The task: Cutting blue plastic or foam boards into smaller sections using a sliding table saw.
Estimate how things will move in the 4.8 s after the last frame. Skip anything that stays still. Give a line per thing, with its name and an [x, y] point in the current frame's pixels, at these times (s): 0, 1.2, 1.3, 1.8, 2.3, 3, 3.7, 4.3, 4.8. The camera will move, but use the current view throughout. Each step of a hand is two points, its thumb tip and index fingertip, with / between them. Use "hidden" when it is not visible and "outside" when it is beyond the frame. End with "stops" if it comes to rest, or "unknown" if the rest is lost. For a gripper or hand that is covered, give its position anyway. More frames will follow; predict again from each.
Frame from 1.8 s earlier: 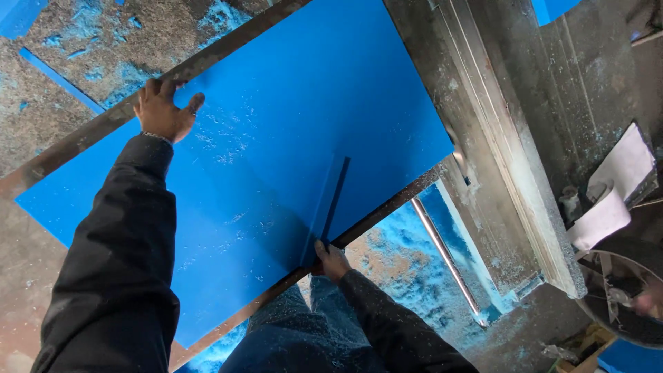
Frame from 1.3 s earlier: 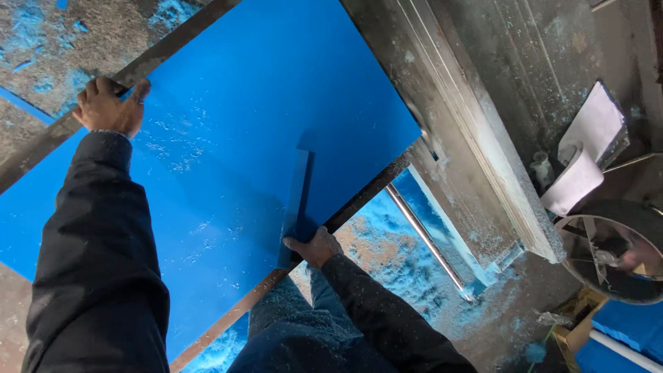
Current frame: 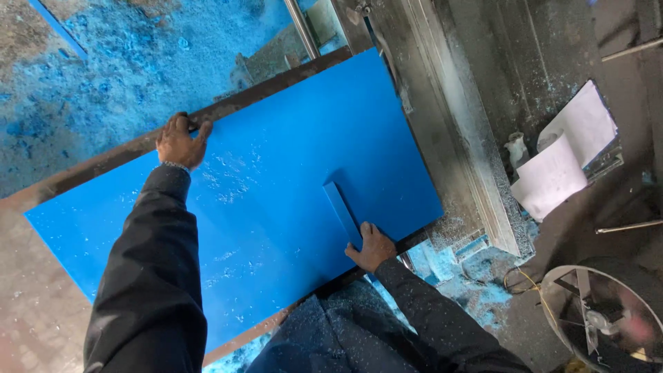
large blue plastic board: [249, 197] [263, 226] [265, 228] [286, 221] [294, 204] [301, 203] [302, 204] [305, 178] [291, 187]
blue plastic push stick: [349, 226] [363, 246] [364, 250] [381, 243] [394, 222] [419, 226] [425, 224] [476, 260] [463, 258]
rusty metal sliding saw table: [36, 300] [74, 346] [74, 346] [74, 346] [74, 346] [74, 346] [74, 346] [74, 346] [241, 362]
left hand: [210, 128]/[193, 128] [112, 284]/[97, 286] [111, 287]/[95, 290] [139, 266]/[123, 268] [150, 249]/[135, 250] [160, 244]/[141, 247] [169, 256]/[141, 254] [367, 272]/[359, 234] [356, 271]/[334, 229]
right hand: [348, 248]/[365, 220] [363, 268]/[378, 241] [363, 271]/[379, 244] [379, 262]/[395, 237] [388, 237]/[407, 217] [411, 236]/[431, 225] [420, 235]/[432, 229] [481, 283]/[468, 270] [477, 278]/[470, 289]

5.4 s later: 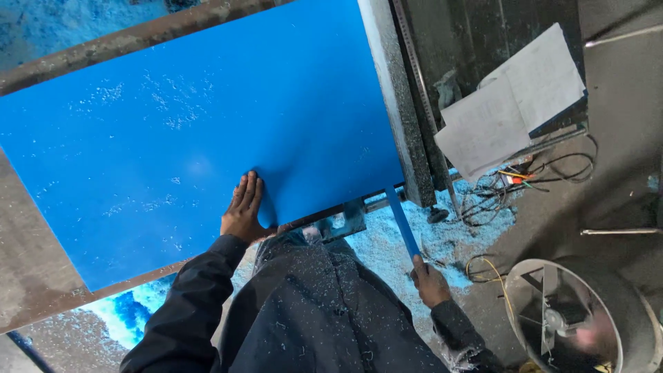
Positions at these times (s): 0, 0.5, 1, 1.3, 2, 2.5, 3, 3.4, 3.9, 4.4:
large blue plastic board: [202, 130] [201, 133] [202, 127] [198, 121] [194, 114] [180, 101] [174, 81] [170, 69] [163, 56] [151, 34]
blue plastic push stick: [407, 234] [407, 233] [405, 223] [402, 217] [398, 206] [386, 188] [382, 170] [377, 160] [372, 144] [367, 124]
rusty metal sliding saw table: [26, 249] [19, 232] [12, 224] [10, 220] [13, 218] [14, 220] [23, 222] [25, 221] [18, 213] [15, 199]
left hand: [281, 229]/[259, 179] [279, 226]/[261, 177] [277, 220]/[259, 168] [274, 217]/[256, 162] [272, 208]/[251, 154] [261, 195]/[238, 139] [253, 181]/[230, 121] [248, 173]/[223, 110] [244, 161]/[220, 97] [237, 142]/[210, 77]
right hand: [416, 259]/[416, 281] [417, 258]/[415, 277] [415, 248]/[414, 269] [411, 241]/[409, 262] [409, 230]/[407, 253] [399, 215]/[397, 236] [395, 196]/[393, 222] [389, 188]/[390, 213] [387, 174]/[389, 203] [381, 157]/[384, 184]

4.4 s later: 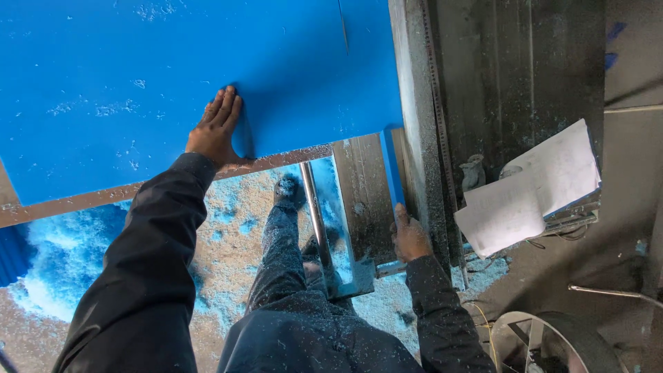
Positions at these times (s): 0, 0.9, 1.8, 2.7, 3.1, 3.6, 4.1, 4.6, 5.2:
large blue plastic board: [186, 50] [168, 9] outside outside outside [182, 5] outside [161, 44] [183, 141]
blue plastic push stick: [395, 181] [384, 144] [382, 67] [270, 51] [237, 267] stops
rusty metal sliding saw table: [8, 207] [34, 164] [21, 123] outside outside outside outside outside outside
left hand: [254, 166]/[238, 97] [237, 134]/[222, 56] [238, 97]/[216, 12] [213, 82]/[203, 47] [149, 43]/[140, 29] outside outside outside [168, 52]/[128, 19]
right hand: [398, 208]/[395, 233] [388, 175]/[386, 203] [391, 110]/[390, 140] [285, 116]/[294, 129] [213, 120]/[224, 118] [231, 136]/[243, 160] [225, 130]/[245, 143] [253, 186]/[263, 191] [278, 247]/[286, 242]

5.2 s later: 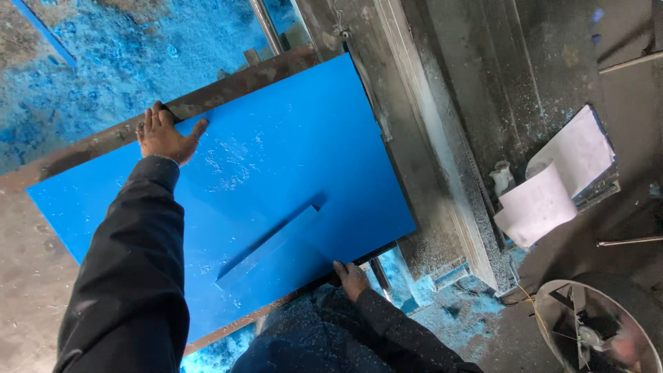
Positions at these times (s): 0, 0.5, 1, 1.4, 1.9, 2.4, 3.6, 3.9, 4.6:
large blue plastic board: [233, 197] [261, 216] [272, 231] [284, 237] [291, 229] [295, 221] [302, 211] [310, 209] [290, 201]
blue plastic push stick: [268, 248] [268, 248] [268, 248] [268, 248] [268, 248] [268, 248] [268, 248] [362, 273] [530, 338]
rusty metal sliding saw table: [31, 285] [50, 306] [67, 312] stops
left hand: [206, 125]/[162, 106] [238, 172]/[205, 145] [144, 256]/[100, 262] [154, 255]/[122, 262] [160, 244]/[133, 247] [162, 243]/[139, 246] [168, 248]/[145, 244] [226, 261]/[190, 253] [332, 302]/[322, 260]
right hand: [335, 266]/[338, 260] [356, 283]/[356, 277] [365, 288]/[370, 282] [373, 290]/[373, 287] [375, 284]/[375, 277] [379, 278]/[375, 272] [380, 264]/[386, 277] [324, 251]/[340, 272] [460, 303]/[459, 284]

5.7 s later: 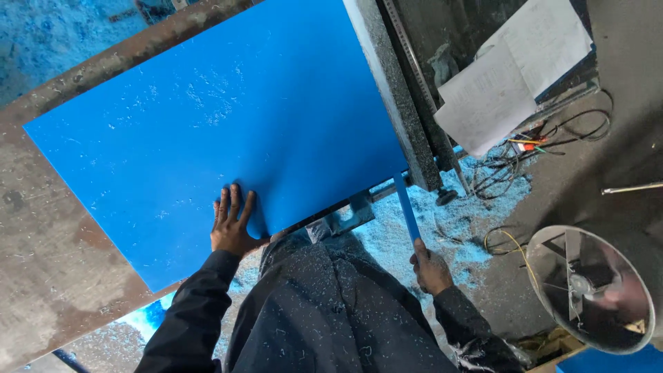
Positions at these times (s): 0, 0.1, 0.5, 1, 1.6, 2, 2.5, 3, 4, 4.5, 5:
large blue plastic board: [226, 130] [227, 131] [227, 133] [223, 129] [221, 126] [211, 120] [191, 102] [173, 86] [151, 48] [140, 30] [135, 13]
blue plastic push stick: [411, 223] [412, 224] [410, 220] [408, 214] [407, 205] [400, 192] [386, 173] [373, 154] [359, 112] [351, 88] [347, 68]
rusty metal sliding saw table: [47, 249] [46, 242] [39, 235] [38, 229] [39, 224] [40, 219] [34, 212] [30, 211] [10, 188] [6, 175] outside
left hand: [272, 240]/[252, 193] [272, 240]/[254, 193] [273, 239]/[253, 188] [269, 236]/[252, 184] [269, 231]/[250, 179] [261, 222]/[240, 168] [246, 209]/[223, 151] [232, 197]/[208, 135] [210, 158]/[185, 93] [201, 139]/[171, 69] [189, 121]/[158, 46]
right hand: [417, 244]/[415, 266] [419, 245]/[416, 266] [420, 239]/[418, 262] [421, 233]/[419, 256] [420, 226]/[420, 249] [415, 212]/[413, 236] [402, 195]/[403, 220] [392, 177]/[401, 205] [377, 139]/[380, 166] [370, 116]/[375, 144] [363, 94]/[372, 123]

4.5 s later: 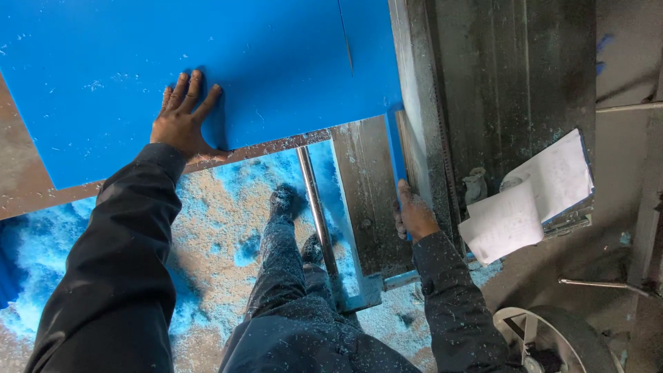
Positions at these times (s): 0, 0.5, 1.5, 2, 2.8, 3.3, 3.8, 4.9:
large blue plastic board: [194, 36] [192, 14] [159, 32] [480, 300] [262, 158] [178, 60] [185, 47] [199, 132]
blue plastic push stick: [399, 163] [398, 143] [297, 107] [233, 129] [233, 129] [233, 129] [233, 129] [269, 187]
rusty metal sliding saw table: [16, 171] [10, 147] outside [248, 187] outside [32, 212] outside outside
narrow blue plastic panel: hidden [370, 25] outside hidden hidden hidden hidden hidden
left hand: [230, 162]/[220, 88] [221, 140]/[212, 62] [244, 165]/[226, 96] [423, 265]/[435, 251] [193, 82]/[180, 58] outside outside [137, 50]/[105, 15]
right hand: [403, 185]/[398, 209] [402, 164]/[400, 189] [290, 148]/[301, 154] unknown

